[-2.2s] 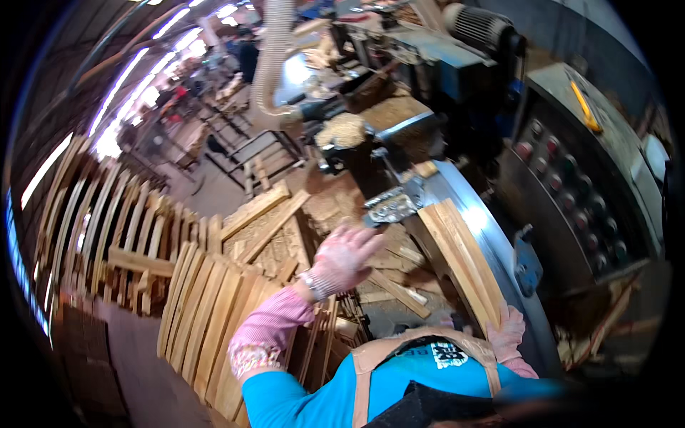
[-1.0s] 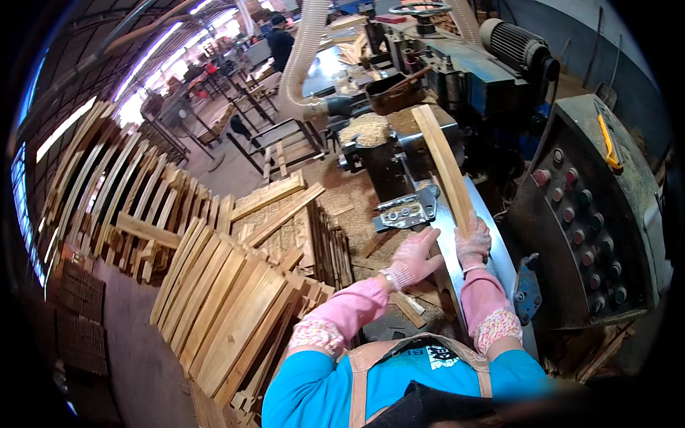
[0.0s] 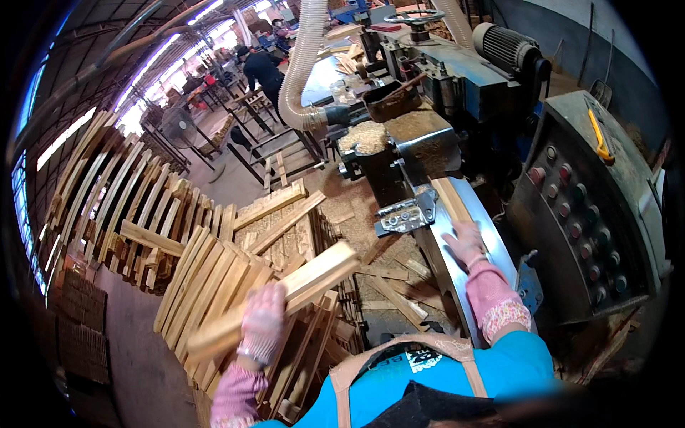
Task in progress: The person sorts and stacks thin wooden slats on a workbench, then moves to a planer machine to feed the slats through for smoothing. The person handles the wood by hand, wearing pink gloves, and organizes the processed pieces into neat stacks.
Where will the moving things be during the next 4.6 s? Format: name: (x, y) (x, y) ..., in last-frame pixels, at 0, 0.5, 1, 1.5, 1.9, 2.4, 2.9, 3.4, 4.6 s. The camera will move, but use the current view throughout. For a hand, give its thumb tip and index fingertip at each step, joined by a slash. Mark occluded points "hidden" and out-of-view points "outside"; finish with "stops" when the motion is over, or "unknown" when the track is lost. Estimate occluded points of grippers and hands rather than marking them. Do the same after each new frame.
wooden slat: (456, 209) (446, 186) hidden hidden hidden hidden hidden hidden hidden
pair of wooden slats: (276, 300) (451, 261) (441, 175) (479, 270) (456, 217) (447, 193) hidden hidden hidden
pair of wooden slats: hidden hidden hidden (246, 314) (257, 311) (398, 244) (479, 215) (462, 225) (442, 188)
wooden slat: hidden hidden hidden hidden hidden hidden (235, 308) (235, 308) (444, 257)
left hand: (278, 307)/(277, 285) (410, 280)/(431, 256) (368, 278)/(377, 248) (244, 357)/(221, 328) (246, 324)/(243, 307) (411, 270)/(424, 256) (400, 282)/(413, 257) (264, 293)/(241, 265) (431, 277)/(451, 257)
right hand: (446, 238)/(453, 227) (472, 336)/(491, 310) (456, 235)/(474, 214) (489, 334)/(504, 318) (460, 257)/(466, 243) (438, 326)/(450, 284) (481, 291)/(500, 273) (472, 292)/(487, 269) (468, 332)/(485, 307)

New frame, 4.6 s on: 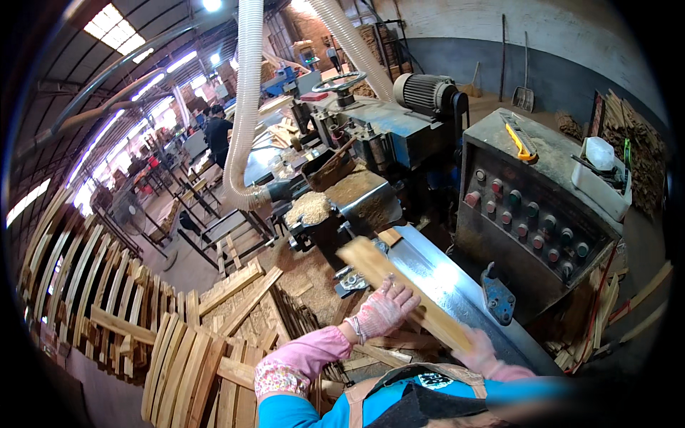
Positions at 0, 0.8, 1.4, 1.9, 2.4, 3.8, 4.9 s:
wooden slat: (407, 295) (413, 262) (413, 260) (398, 241) hidden hidden hidden
pair of wooden slats: (201, 380) (201, 380) (212, 358) (350, 280) (399, 237) (379, 263) hidden
thin wooden slat: hidden hidden hidden (189, 378) (189, 378) (259, 330) (368, 263)
thin wooden slat: hidden hidden hidden hidden hidden (164, 383) (181, 367)
left hand: (401, 317)/(414, 295) (223, 360)/(202, 338) (210, 369)/(204, 351) (373, 301)/(384, 286) (360, 320)/(366, 294) (244, 326)/(246, 308) (211, 364)/(185, 359)
right hand: (453, 355)/(462, 328) (444, 319)/(456, 297) (431, 296)/(435, 278) (415, 334)/(412, 307) (436, 287)/(443, 268) (320, 342)/(314, 331) (292, 296)/(285, 276)

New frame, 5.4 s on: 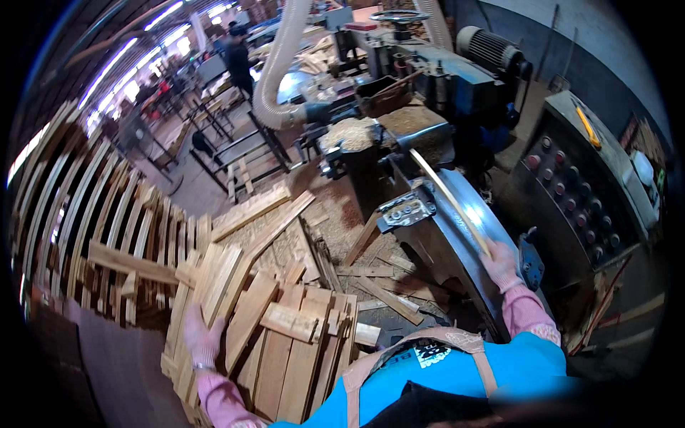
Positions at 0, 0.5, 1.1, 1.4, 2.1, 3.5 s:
thin wooden slat: (203, 305) (278, 279) (480, 244) (454, 199) hidden hidden
thin wooden slat: hidden hidden (195, 303) (212, 287) (471, 230) hidden
thin wooden slat: hidden hidden (216, 306) (218, 305) (222, 300) (459, 206)
thin wooden slat: (246, 319) (246, 319) (246, 319) (246, 319) (246, 319) (295, 275)
left hand: (220, 323)/(196, 305) (300, 284)/(304, 254) (195, 318)/(183, 312) (242, 259)/(244, 261) (226, 327)/(206, 320) (296, 279)/(305, 253)
right hand: (481, 257)/(484, 241) (383, 221)/(380, 207) (488, 277)/(492, 263) (415, 197)/(415, 190) (479, 258)/(481, 248) (407, 232)/(404, 222)

